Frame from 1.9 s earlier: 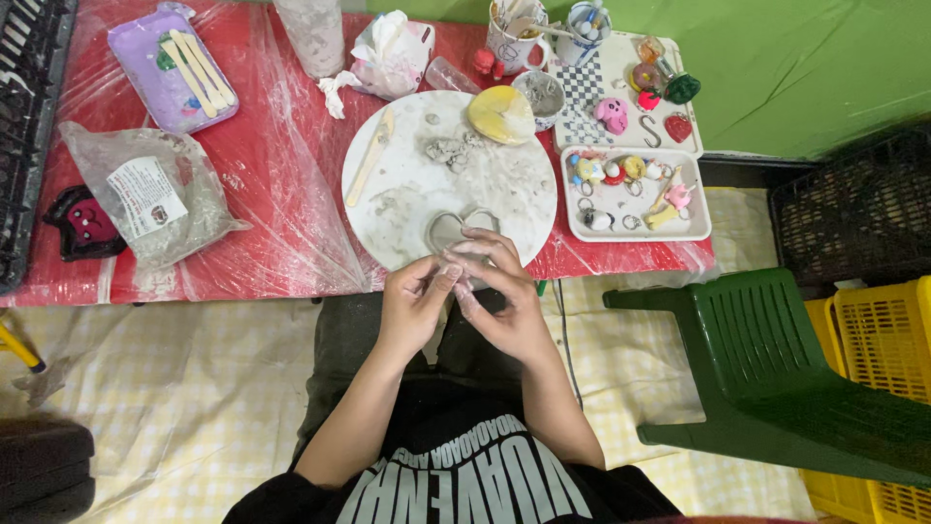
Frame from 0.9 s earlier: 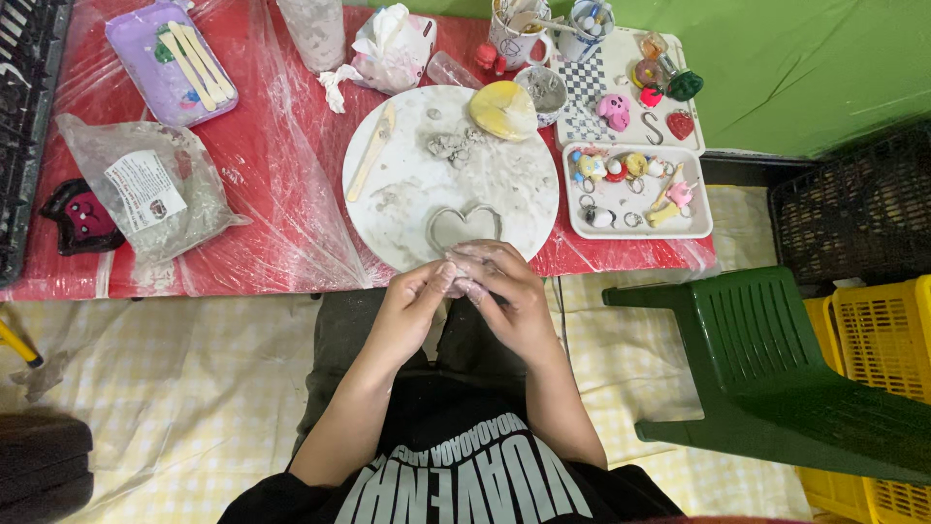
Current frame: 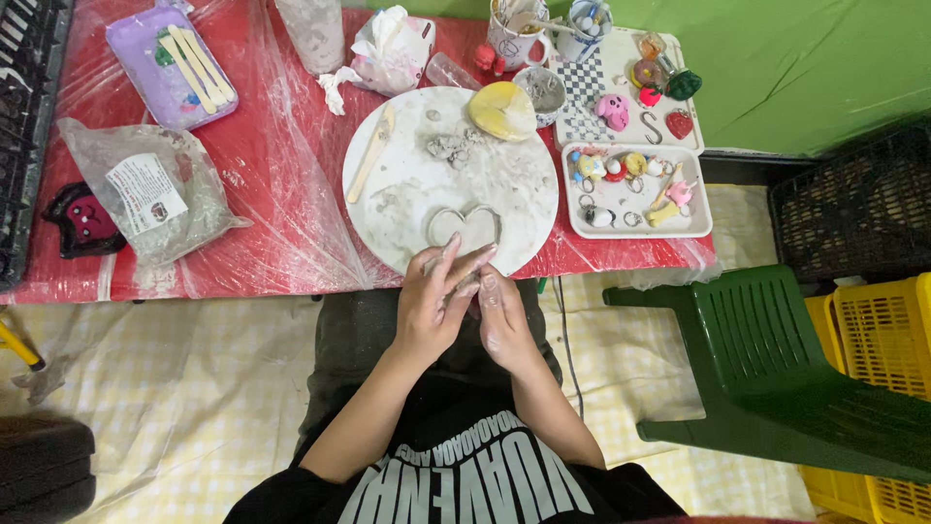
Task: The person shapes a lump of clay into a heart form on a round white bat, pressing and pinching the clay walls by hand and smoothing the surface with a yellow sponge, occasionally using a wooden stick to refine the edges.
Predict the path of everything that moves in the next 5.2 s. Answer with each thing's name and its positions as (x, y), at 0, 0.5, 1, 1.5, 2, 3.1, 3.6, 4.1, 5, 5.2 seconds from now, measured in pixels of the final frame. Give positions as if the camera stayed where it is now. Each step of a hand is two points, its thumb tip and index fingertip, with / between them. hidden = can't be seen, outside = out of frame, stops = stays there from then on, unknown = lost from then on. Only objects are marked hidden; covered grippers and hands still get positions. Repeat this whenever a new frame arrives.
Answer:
left hand: (469, 280)/(456, 234) (484, 297)/(485, 253) (474, 309)/(486, 281) (468, 296)/(477, 282) (450, 297)/(463, 280) (474, 268)/(486, 269) (471, 270)/(464, 276) (464, 291)/(471, 296) (471, 293)/(480, 289) (470, 289)/(483, 287)
right hand: (486, 277)/(461, 279) (484, 279)/(471, 277) (478, 304)/(471, 295) (477, 304)/(471, 291) (456, 302)/(448, 291) (485, 277)/(470, 252) (484, 277)/(481, 266) (470, 307)/(472, 275) (476, 296)/(478, 277) (470, 290)/(479, 280)

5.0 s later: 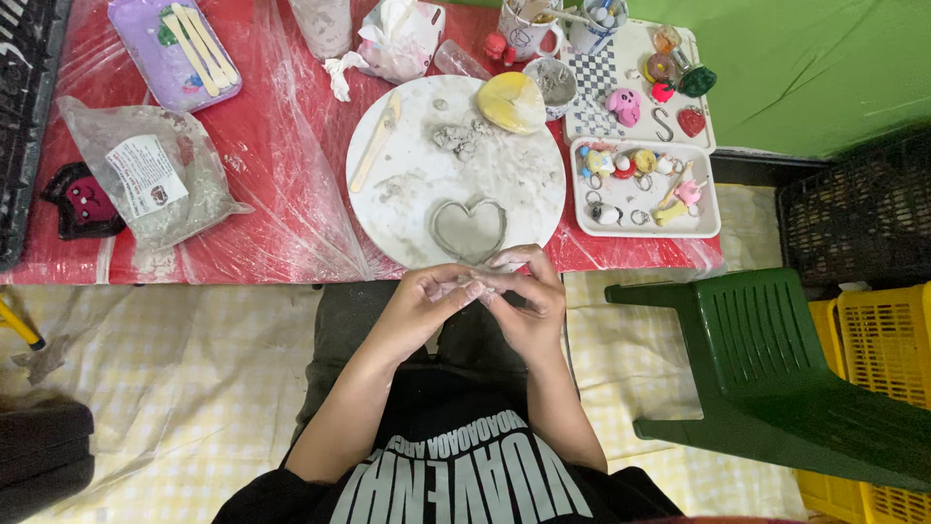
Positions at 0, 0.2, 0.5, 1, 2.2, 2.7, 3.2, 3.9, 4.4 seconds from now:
small piece of gray clay: (474, 275) (472, 276) (465, 276) (471, 271) (469, 271) (473, 273) (473, 292) (474, 302) (469, 268)
left hand: (473, 287)/(483, 283) (472, 283)/(485, 281) (468, 282)/(480, 280) (474, 284)/(482, 274) (478, 287)/(482, 281) (469, 285)/(472, 259) (465, 299)/(466, 281) (470, 313)/(468, 293) (453, 276)/(453, 258)
right hand: (478, 290)/(480, 271) (472, 284)/(481, 274) (472, 296)/(476, 271) (478, 284)/(485, 271) (476, 287)/(479, 267) (481, 283)/(483, 266) (480, 301)/(485, 288) (480, 311)/(484, 300) (483, 279)/(486, 266)

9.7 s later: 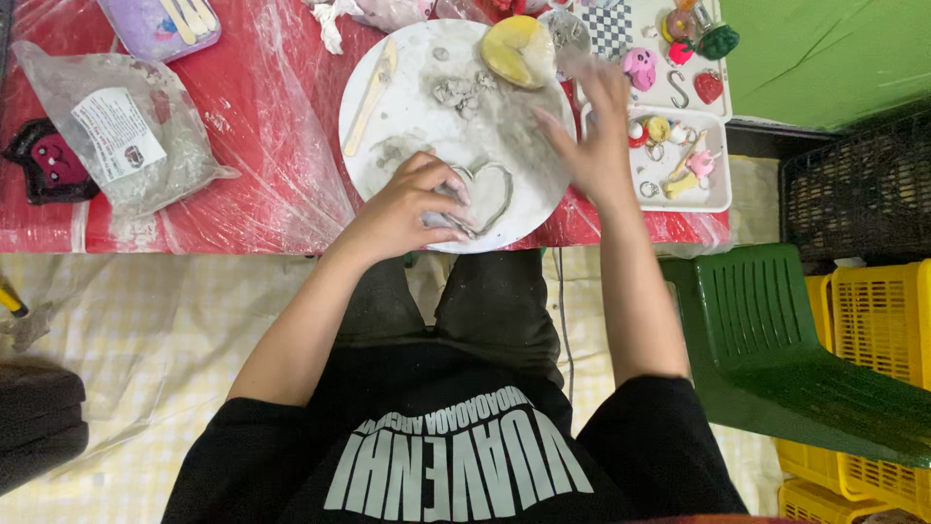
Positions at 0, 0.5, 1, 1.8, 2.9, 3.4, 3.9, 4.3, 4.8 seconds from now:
yellow sponge: (518, 52) (515, 48) (550, 197) (583, 195) (545, 161) (493, 225) (502, 237) (501, 237) (567, 167)
left hand: (462, 245)/(468, 227) (471, 244)/(475, 204) (465, 237)/(466, 223) (432, 169)/(443, 158) (448, 181)/(446, 133) (469, 245)/(462, 134) (467, 243)/(465, 140) (465, 245)/(478, 174) (465, 237)/(468, 228)
right hand: (534, 113)/(563, 54) (512, 59)/(522, 10) (542, 208)/(533, 190) (572, 197)/(576, 178) (531, 168)/(528, 144) (492, 238)/(475, 219) (502, 248)/(485, 230) (502, 250)/(486, 229) (561, 173)/(562, 151)

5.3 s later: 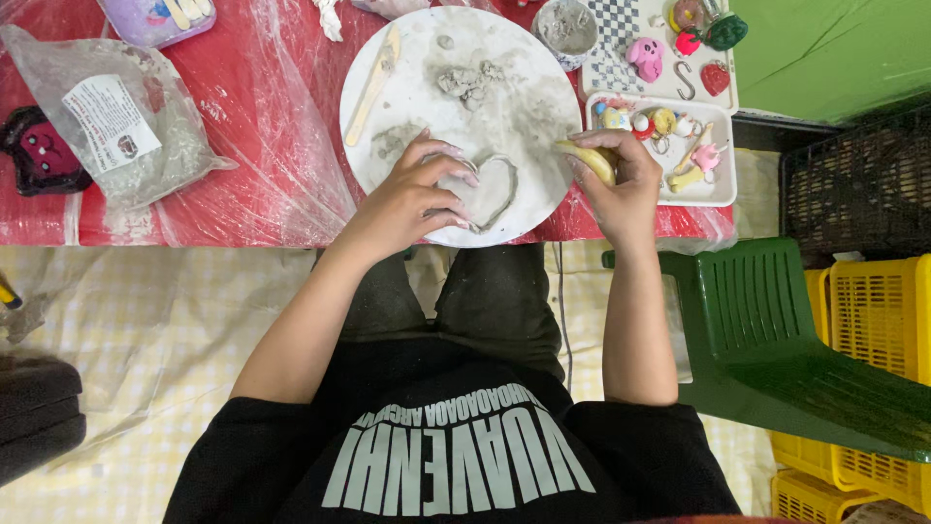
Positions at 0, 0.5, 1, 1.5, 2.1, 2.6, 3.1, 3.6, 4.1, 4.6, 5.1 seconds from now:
yellow sponge: (589, 160) (499, 241) (510, 241) (513, 250) (501, 241) (553, 234) (516, 244) (585, 239) (565, 140) (554, 89) (550, 122)
left hand: (463, 230)/(465, 221) (460, 234)/(462, 214) (459, 234)/(469, 214) (468, 226)/(475, 218) (460, 213)/(481, 206) (476, 243)/(479, 220) (479, 250)/(485, 188) (486, 251)/(483, 197) (500, 234)/(487, 226) (495, 234)/(489, 231) (468, 244)/(471, 227)
right hand: (579, 165)/(586, 143) (496, 253)/(491, 237) (509, 269)/(500, 259) (509, 271)/(505, 259) (503, 261)/(497, 257) (545, 237)/(554, 226) (516, 255)/(511, 245) (576, 234)/(589, 231) (539, 143)/(571, 112) (547, 77)/(559, 61) (502, 248)/(487, 223)

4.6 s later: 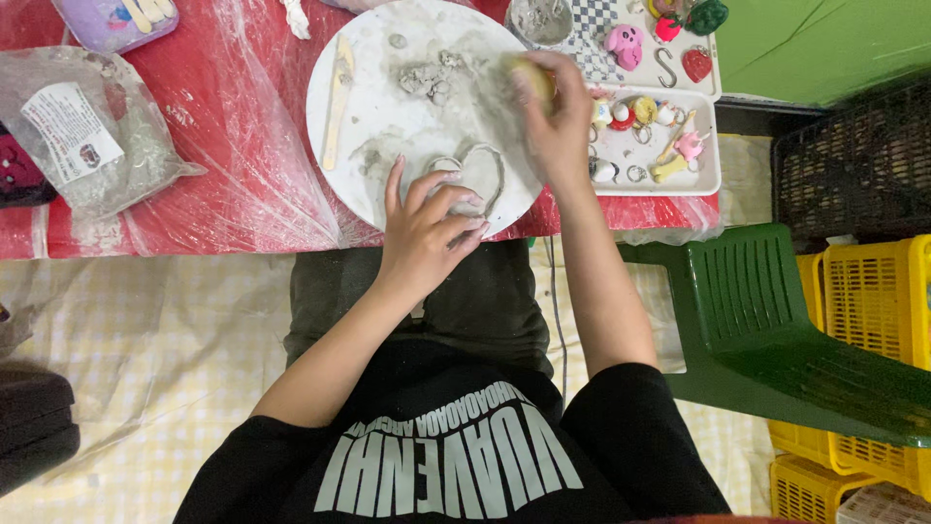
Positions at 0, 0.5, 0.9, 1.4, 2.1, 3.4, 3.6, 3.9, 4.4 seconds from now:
yellow sponge: (531, 82) (526, 116) stops
heart-shaped clay dish: (474, 178) (474, 178) (474, 178) (474, 178) (460, 188) stops
left hand: (480, 231)/(473, 228) (453, 242)/(455, 224) (443, 235)/(440, 225) (448, 246)/(457, 185) (433, 210)/(449, 189) (431, 230)/(437, 222) (432, 232)/(438, 224) (432, 240)/(441, 218) (438, 239)/(442, 227)
right hand: (525, 70)/(537, 52) (487, 245)/(470, 221) (480, 240)/(467, 228) (471, 242)/(467, 226) (462, 240)/(462, 226) (473, 246)/(459, 229) (474, 238)/(456, 232) (483, 235)/(466, 212) (481, 246)/(462, 223)

